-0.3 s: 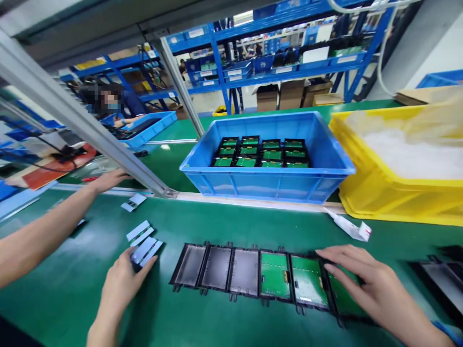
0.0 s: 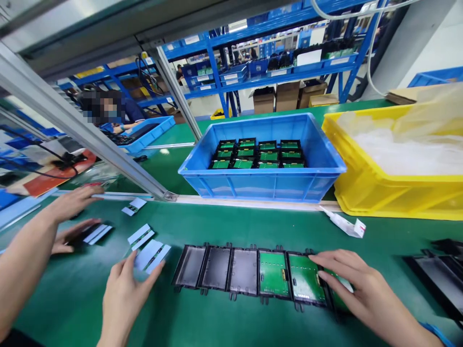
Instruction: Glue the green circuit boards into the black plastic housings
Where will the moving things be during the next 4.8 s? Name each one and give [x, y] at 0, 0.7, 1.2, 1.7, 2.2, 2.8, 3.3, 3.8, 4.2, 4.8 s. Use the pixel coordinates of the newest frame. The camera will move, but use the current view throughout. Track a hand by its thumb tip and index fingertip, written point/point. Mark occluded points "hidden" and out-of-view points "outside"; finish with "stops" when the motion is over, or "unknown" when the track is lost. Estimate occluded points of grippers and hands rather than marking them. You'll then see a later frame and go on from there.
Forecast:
green circuit board with white backing: [152, 256] [234, 312] [217, 292] [227, 270] [225, 266] [229, 267] [229, 266] [226, 264] stops
left hand: [161, 259]/[140, 250] [220, 307]/[257, 293] [227, 335]/[225, 246] [234, 306]/[231, 240] [234, 308]/[229, 253] [233, 307]/[237, 266] [233, 301]/[237, 264] [228, 280]/[234, 253] [226, 277]/[235, 247] [225, 275]/[235, 248]
right hand: [321, 272]/[309, 262] [259, 310]/[253, 288] [236, 287]/[239, 286] [250, 272]/[248, 272] [249, 266]/[246, 270] [253, 274]/[246, 272] [257, 272]/[249, 271] [256, 270]/[249, 266] [254, 268]/[249, 265] [242, 275]/[239, 261]

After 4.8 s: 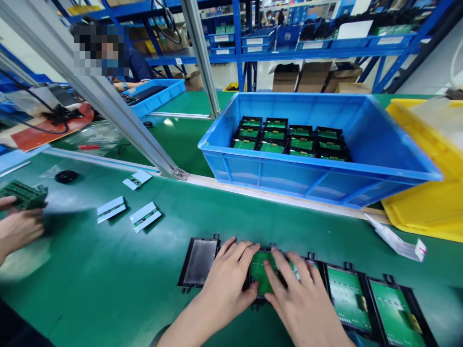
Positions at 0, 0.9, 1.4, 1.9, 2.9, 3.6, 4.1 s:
green circuit board with white backing: [263, 273] [263, 265] [265, 271] [265, 271] [296, 286] stops
green circuit board with white backing: [145, 217] [145, 217] [145, 217] [145, 217] [145, 217] [148, 215] [176, 227]
left hand: [248, 279]/[262, 249] [280, 314]/[274, 281] [281, 306]/[274, 263] [281, 303]/[274, 261] [238, 303]/[239, 245] [163, 225]/[155, 207] [147, 240]/[180, 218]
right hand: [270, 284]/[265, 265] [277, 313]/[271, 298] unknown

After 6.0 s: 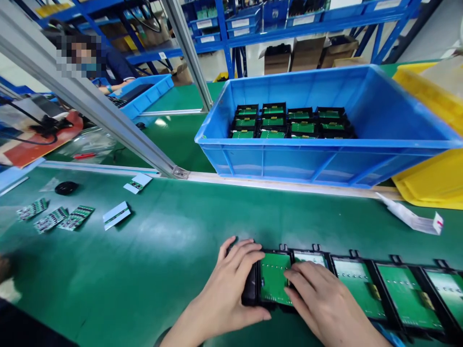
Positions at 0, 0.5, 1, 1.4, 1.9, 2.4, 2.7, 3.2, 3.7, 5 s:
green circuit board with white backing: [116, 215] [116, 215] [116, 215] [116, 215] [116, 215] [126, 216] [177, 233] [239, 279] [231, 278] [238, 277]
left hand: [270, 319]/[266, 259] [264, 308]/[274, 270] [270, 309]/[273, 272] [263, 307]/[273, 271] [258, 310]/[260, 260] [139, 210]/[129, 204] [162, 223]/[182, 214] [202, 265]/[243, 238] [200, 316]/[212, 254] [232, 325]/[226, 245]
right hand: [294, 280]/[284, 277] [304, 291]/[282, 278] [298, 296]/[279, 272] [289, 300]/[277, 281] [289, 292]/[284, 293] [308, 310]/[288, 291] [288, 310]/[266, 300] [242, 315]/[248, 298] [249, 292]/[236, 282] [256, 282]/[245, 281]

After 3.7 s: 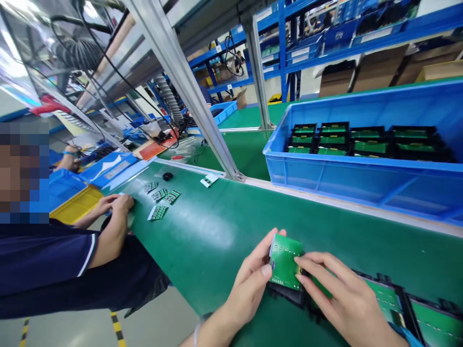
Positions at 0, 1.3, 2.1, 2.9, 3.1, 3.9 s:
green circuit board with white backing: [287, 261] [285, 267] [284, 266] [283, 264] [285, 269] [304, 281]
left hand: [272, 268]/[277, 234] [281, 304]/[279, 238] [280, 303]/[284, 266] [284, 303]/[284, 268] [283, 302]/[288, 266] [293, 300]/[303, 282]
right hand: [305, 274]/[294, 262] [304, 282]/[293, 277] [295, 283]/[288, 272] [295, 281]/[290, 276] [306, 286]/[289, 276] outside/[377, 308]

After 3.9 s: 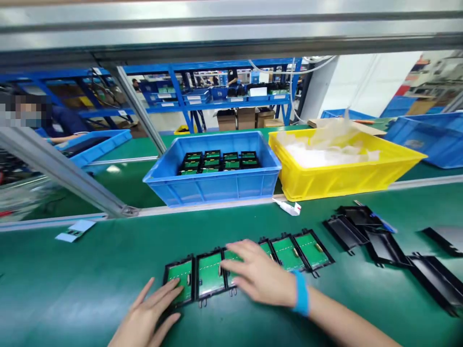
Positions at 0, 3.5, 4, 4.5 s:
white glue tube: [289, 207] [286, 278] [367, 263] [330, 243]
left hand: [180, 308]/[188, 284] [292, 285]/[291, 270] unknown

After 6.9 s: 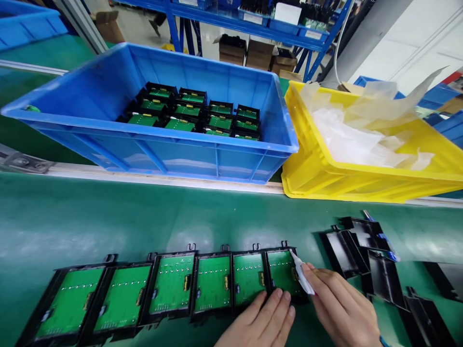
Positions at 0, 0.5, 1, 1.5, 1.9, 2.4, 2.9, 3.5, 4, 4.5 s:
white glue tube: [302, 273] [303, 274] [303, 273] [336, 279] [312, 297] [300, 292] [299, 290] [301, 289] [300, 286] [298, 284]
left hand: [286, 333]/[293, 310] [286, 335]/[293, 311] [286, 335]/[294, 311] outside/[294, 326] [282, 346]/[287, 326] [281, 332]/[285, 321] [274, 331]/[280, 322] [273, 330]/[280, 321] [277, 339]/[286, 322] [274, 334]/[279, 321]
right hand: [317, 284]/[299, 270] [316, 286]/[299, 272] [319, 285]/[304, 274] [337, 290]/[333, 277] [312, 299]/[308, 293] [297, 293]/[292, 291] [297, 291]/[296, 296] [299, 291]/[295, 297] [298, 288]/[294, 292] [297, 284]/[292, 288]

